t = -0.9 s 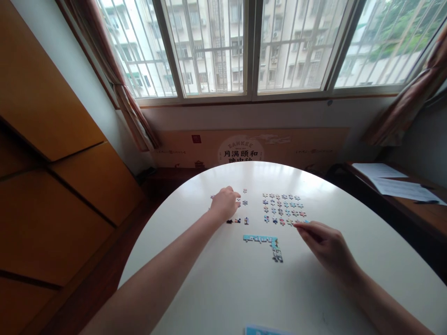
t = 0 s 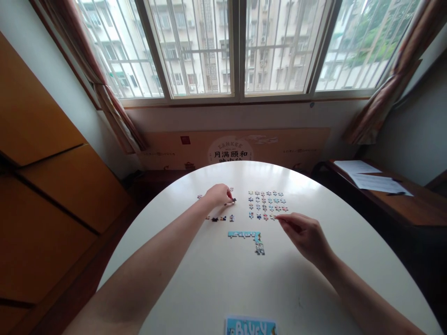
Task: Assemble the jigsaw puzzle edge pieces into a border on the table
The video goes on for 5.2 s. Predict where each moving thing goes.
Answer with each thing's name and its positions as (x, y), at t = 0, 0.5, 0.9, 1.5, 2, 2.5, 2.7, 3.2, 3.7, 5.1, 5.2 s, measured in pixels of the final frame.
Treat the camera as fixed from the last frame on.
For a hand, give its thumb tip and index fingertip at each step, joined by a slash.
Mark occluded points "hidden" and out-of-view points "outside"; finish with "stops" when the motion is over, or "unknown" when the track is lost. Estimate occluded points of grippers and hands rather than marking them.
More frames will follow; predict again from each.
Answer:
dark blue patterned jigsaw piece: (233, 200) (251, 257) (253, 271) (254, 266) (259, 261) (272, 260) (278, 261) (267, 258) stops
left hand: (231, 203)/(231, 201) (249, 264)/(245, 255) (251, 275)/(249, 271) (255, 263)/(250, 269) (260, 259)/(255, 262) (256, 247)/(257, 248) (252, 239)/(258, 241) (255, 248)/(266, 249) (256, 254)/(267, 260) (256, 252)/(268, 259) (250, 247)/(265, 253)
right hand: (282, 221)/(276, 221) (266, 250)/(257, 241) (259, 273)/(252, 269) (262, 273)/(257, 267) (264, 267)/(261, 261) (277, 262)/(274, 258) (285, 265)/(280, 261) (272, 261)/(269, 259) (271, 260)/(266, 258) (273, 261)/(267, 263) (273, 260)/(268, 261)

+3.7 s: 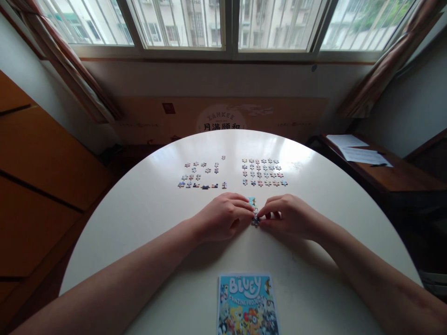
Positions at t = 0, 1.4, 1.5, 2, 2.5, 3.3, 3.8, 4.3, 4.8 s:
left hand: (247, 219)/(258, 224) (247, 216)/(259, 223) (241, 212)/(256, 217) (246, 208)/(253, 209) (246, 211)/(255, 214) (245, 212)/(255, 218) (243, 214)/(253, 223) stops
right hand: (262, 223)/(257, 222) (264, 224)/(258, 226) (265, 223)/(259, 225) (266, 223)/(259, 226) (267, 213)/(261, 216) (264, 206)/(259, 208) (263, 211)/(259, 212) (262, 217)/(257, 218) (266, 209)/(262, 212)

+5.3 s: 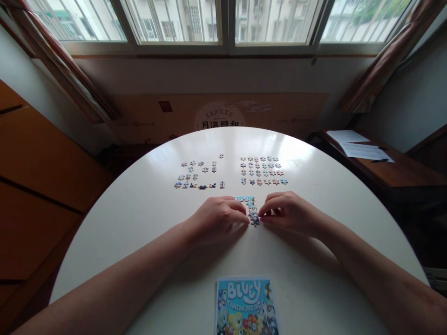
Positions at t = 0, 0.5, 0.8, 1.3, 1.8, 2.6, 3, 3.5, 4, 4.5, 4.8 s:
left hand: (240, 215)/(250, 228) (241, 216)/(254, 229) (240, 216)/(255, 229) (241, 215)/(255, 228) (244, 217)/(254, 230) (244, 218)/(253, 228) (243, 217)/(255, 227) (236, 213)/(249, 225) (226, 206)/(238, 217) (225, 207)/(234, 218) (161, 167)/(172, 173)
right hand: (263, 219)/(259, 221) (264, 222)/(259, 222) (265, 222)/(260, 222) (264, 222)/(261, 222) (265, 222)/(261, 221) (266, 210)/(263, 211) (259, 215)/(261, 216) (261, 209)/(265, 213) (265, 198)/(266, 206) (268, 194)/(268, 203) (276, 187)/(273, 198)

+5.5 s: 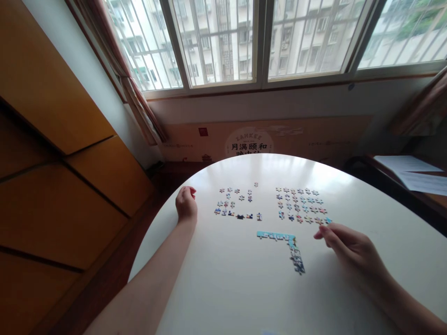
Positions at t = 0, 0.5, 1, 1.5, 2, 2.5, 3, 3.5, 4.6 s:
left hand: (188, 189)/(194, 192) (194, 191)/(200, 191) (200, 200)/(205, 199) (202, 202)/(204, 201) (202, 203)/(204, 203) (200, 203)/(203, 201) (200, 200)/(205, 197) (205, 195)/(211, 194) (208, 195)/(214, 190)

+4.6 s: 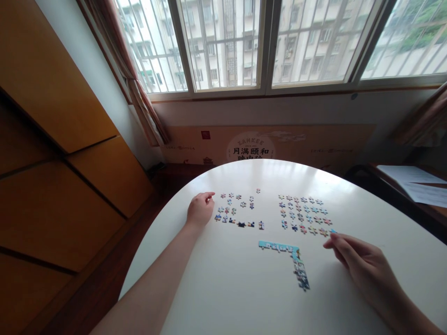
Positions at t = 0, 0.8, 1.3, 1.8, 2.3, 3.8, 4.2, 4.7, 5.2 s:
left hand: (209, 200)/(215, 195) (211, 200)/(216, 196) (211, 202)/(216, 197) (211, 203)/(216, 198) (211, 203)/(214, 204) (219, 203)/(221, 202) (216, 203)/(218, 201) (218, 205)/(222, 204) (229, 209)/(226, 210)
right hand: (331, 238)/(326, 246) (331, 238)/(325, 245) (331, 238)/(325, 245) (332, 239)/(327, 246) (332, 240)/(328, 246) (324, 240)/(319, 250) (312, 277)/(306, 279) (312, 273)/(305, 277) (313, 260)/(308, 262)

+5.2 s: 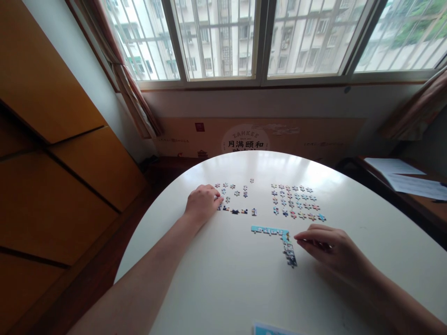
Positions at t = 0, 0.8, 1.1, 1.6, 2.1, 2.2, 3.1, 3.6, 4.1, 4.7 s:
multicolored jigsaw piece: (221, 199) (221, 198) (221, 198) (261, 215) (286, 251) (284, 251) (286, 254) (287, 250) (216, 186) (220, 199)
left hand: (222, 198)/(219, 199) (220, 198)/(221, 199) (220, 199)/(221, 198) (257, 215)/(257, 213) (286, 248)/(286, 245) (283, 241)/(284, 243) (288, 257)/(287, 258) (293, 257)/(285, 252) (215, 188)/(216, 187) (219, 196)/(220, 198)
right hand: (301, 241)/(295, 243) (301, 239)/(296, 240) (302, 237)/(296, 240) (302, 242)/(294, 235) (292, 259)/(287, 253) (292, 259)/(288, 253) (295, 259)/(288, 253) (297, 250)/(292, 247) (300, 244)/(294, 245) (300, 245)/(294, 247)

